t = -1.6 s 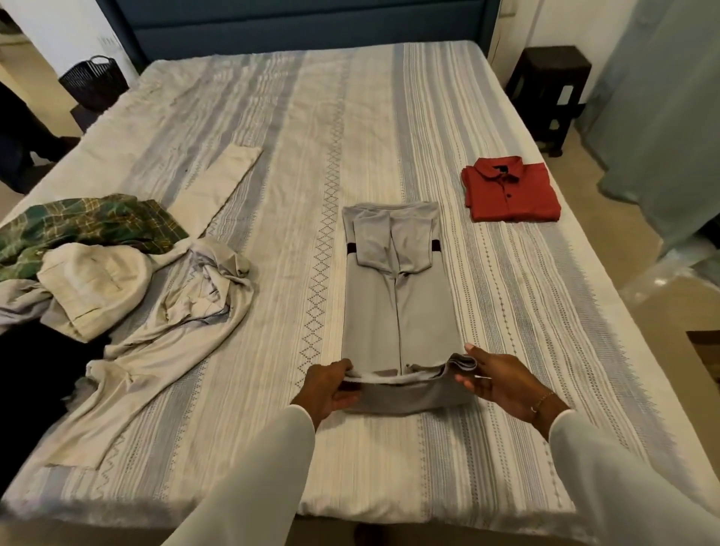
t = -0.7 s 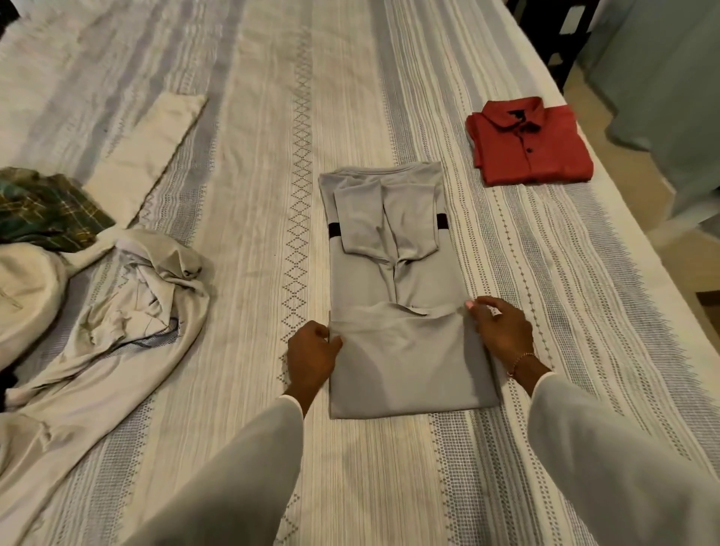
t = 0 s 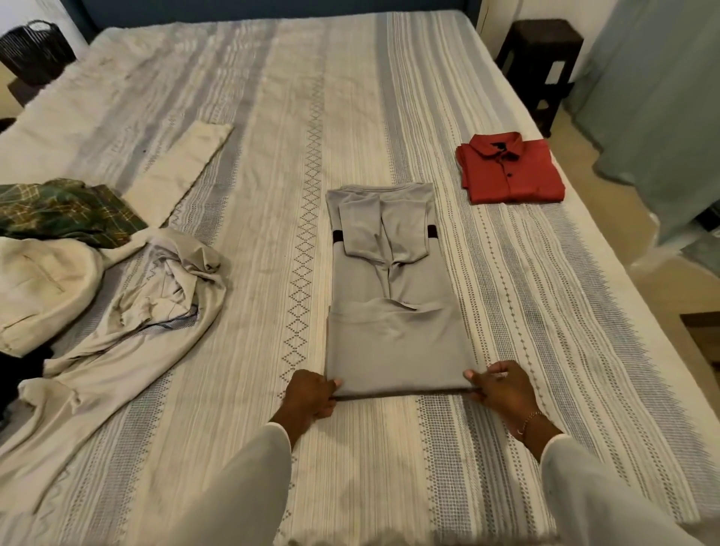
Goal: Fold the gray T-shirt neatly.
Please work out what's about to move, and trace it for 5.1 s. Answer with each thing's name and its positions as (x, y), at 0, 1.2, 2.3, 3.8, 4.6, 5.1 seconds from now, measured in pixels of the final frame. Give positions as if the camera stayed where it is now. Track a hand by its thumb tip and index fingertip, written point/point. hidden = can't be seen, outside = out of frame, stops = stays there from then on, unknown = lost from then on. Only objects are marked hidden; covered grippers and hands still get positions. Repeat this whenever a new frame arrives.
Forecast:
gray T-shirt with black stripe: (393, 293) (394, 313) (385, 289) (405, 312) (394, 297) (396, 293)
left hand: (338, 386)/(331, 390) (322, 350)/(324, 350) (355, 326)/(342, 307) (326, 316)/(329, 318) (336, 260)/(328, 272) (345, 276)/(337, 289)
right hand: (465, 378)/(487, 374) (484, 351)/(483, 349) (420, 325)/(429, 308) (485, 313)/(483, 314) (448, 258)/(456, 272) (362, 279)/(378, 273)

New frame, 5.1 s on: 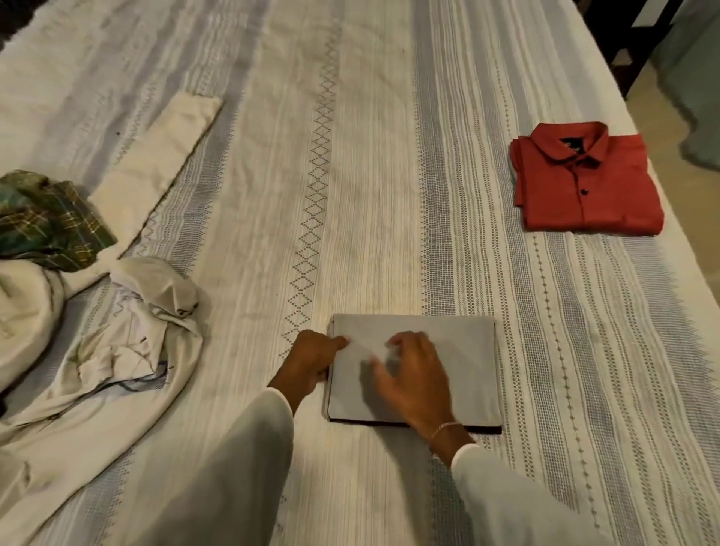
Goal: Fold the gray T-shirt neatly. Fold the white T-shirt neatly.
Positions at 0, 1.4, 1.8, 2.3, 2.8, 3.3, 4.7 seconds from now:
gray T-shirt with black stripe: (414, 369) (460, 393) (470, 385) (614, 321) (632, 275) (670, 267) hidden
white T-shirt with blue print: (107, 371) (107, 371) (107, 371) (107, 371) (107, 371) (107, 371) (192, 371)
left hand: (349, 336)/(339, 346) (382, 335)/(393, 350) (407, 332)/(403, 351) (529, 263)/(520, 267) (546, 233)/(531, 251) (534, 271)/(510, 247) (91, 384)/(87, 363)
right hand: (369, 357)/(391, 344) (539, 366)/(529, 371) (553, 358)/(548, 346) (692, 290)/(684, 281) (691, 256)/(687, 255) (617, 255)/(619, 245) (146, 336)/(150, 307)

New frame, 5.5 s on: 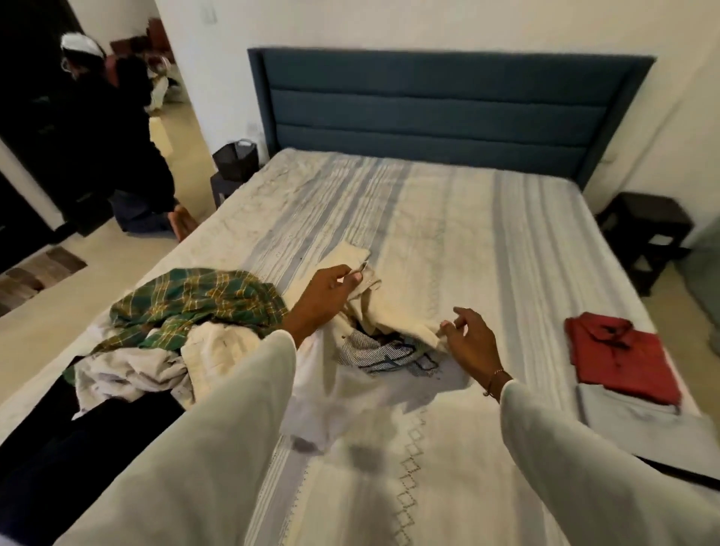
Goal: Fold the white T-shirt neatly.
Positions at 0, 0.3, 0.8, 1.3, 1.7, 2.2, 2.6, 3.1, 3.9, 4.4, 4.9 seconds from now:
white T-shirt with blue print: (371, 349) (490, 313) (629, 279) (655, 294) (676, 280) (629, 285) (646, 250) (640, 230) outside (709, 296) (663, 299)
left hand: (358, 274)/(356, 290) (492, 178)/(484, 207) (713, 133)/(696, 140) (636, 258)/(627, 247) (538, 223)/(509, 236) (604, 62)/(581, 64) outside outside outside outside outside
right hand: (447, 326)/(450, 326) (576, 263)/(589, 275) outside outside outside outside outside outside outside outside outside

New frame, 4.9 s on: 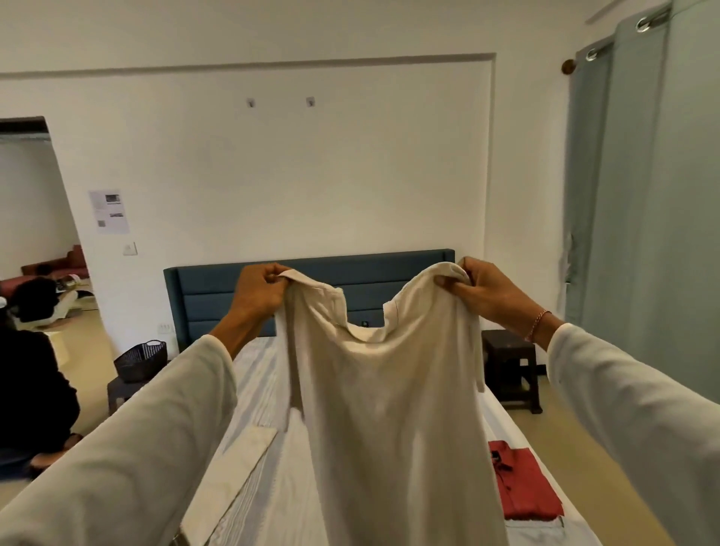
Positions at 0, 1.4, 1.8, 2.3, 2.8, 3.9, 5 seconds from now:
white T-shirt with blue print: (394, 422) (309, 540) outside outside outside outside outside
left hand: (287, 276)/(296, 274) (159, 349)/(162, 356) (83, 471)/(85, 463) (155, 478)/(151, 469) (279, 472)/(272, 472) (316, 507)/(310, 506) outside
right hand: (436, 278)/(446, 284) (477, 365)/(472, 366) (585, 462)/(562, 437) (575, 465)/(566, 454) (453, 470)/(450, 468) (445, 510)/(446, 513) outside

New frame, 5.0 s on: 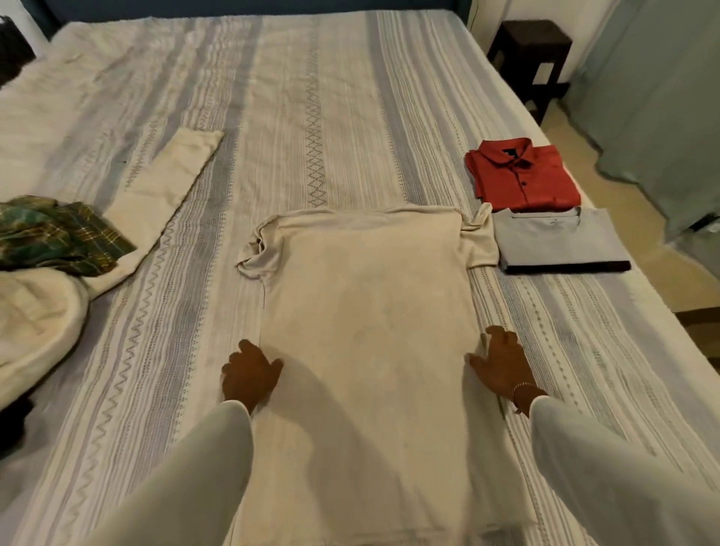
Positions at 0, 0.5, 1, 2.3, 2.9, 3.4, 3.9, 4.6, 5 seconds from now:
white T-shirt with blue print: (375, 366) (375, 367) (379, 378) (388, 324) (377, 277) (386, 258) (383, 258) (398, 273) (401, 270)
left hand: (280, 361)/(243, 354) (271, 514)/(246, 517) outside (400, 304)/(381, 285) (450, 229)/(445, 217) (466, 236)/(444, 210) (472, 236)/(445, 208) (402, 206)/(396, 207) (409, 212)/(409, 206)
right hand: (468, 359)/(488, 338) (489, 473)/(518, 486) (542, 532)/(557, 516) (480, 287)/(491, 295) (473, 217)/(477, 219) (516, 193)/(524, 192) (524, 211)/(534, 219) (536, 210)/(538, 221) (537, 206)/(536, 222)

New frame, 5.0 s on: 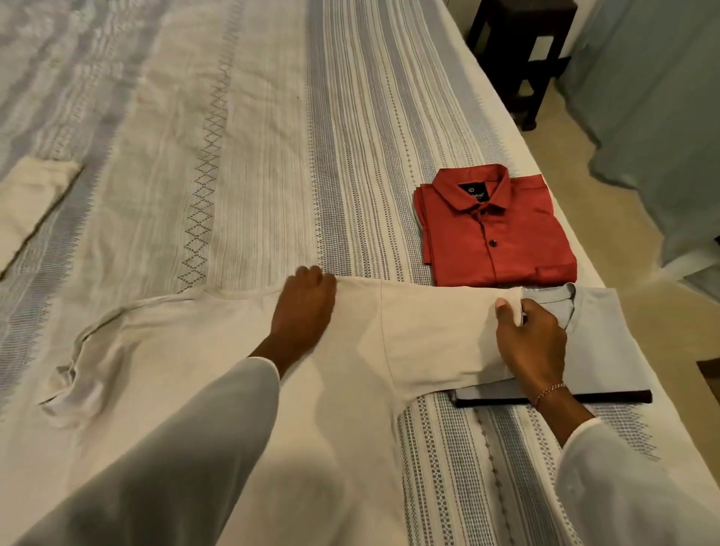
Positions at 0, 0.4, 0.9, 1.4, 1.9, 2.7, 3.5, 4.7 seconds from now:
white T-shirt with blue print: (287, 411) (268, 427) (209, 443) (206, 447) (249, 428) (237, 451) outside outside
left hand: (321, 292)/(321, 284) (340, 287)/(345, 301) (217, 266)/(228, 277) (212, 309)/(198, 296) (336, 281)/(321, 288) (309, 304)/(301, 280) outside outside
right hand: (505, 298)/(504, 322) (390, 271)/(395, 306) (242, 414)/(253, 380) (297, 397)/(310, 374) (332, 366)/(333, 377) (327, 377)/(342, 377) outside outside

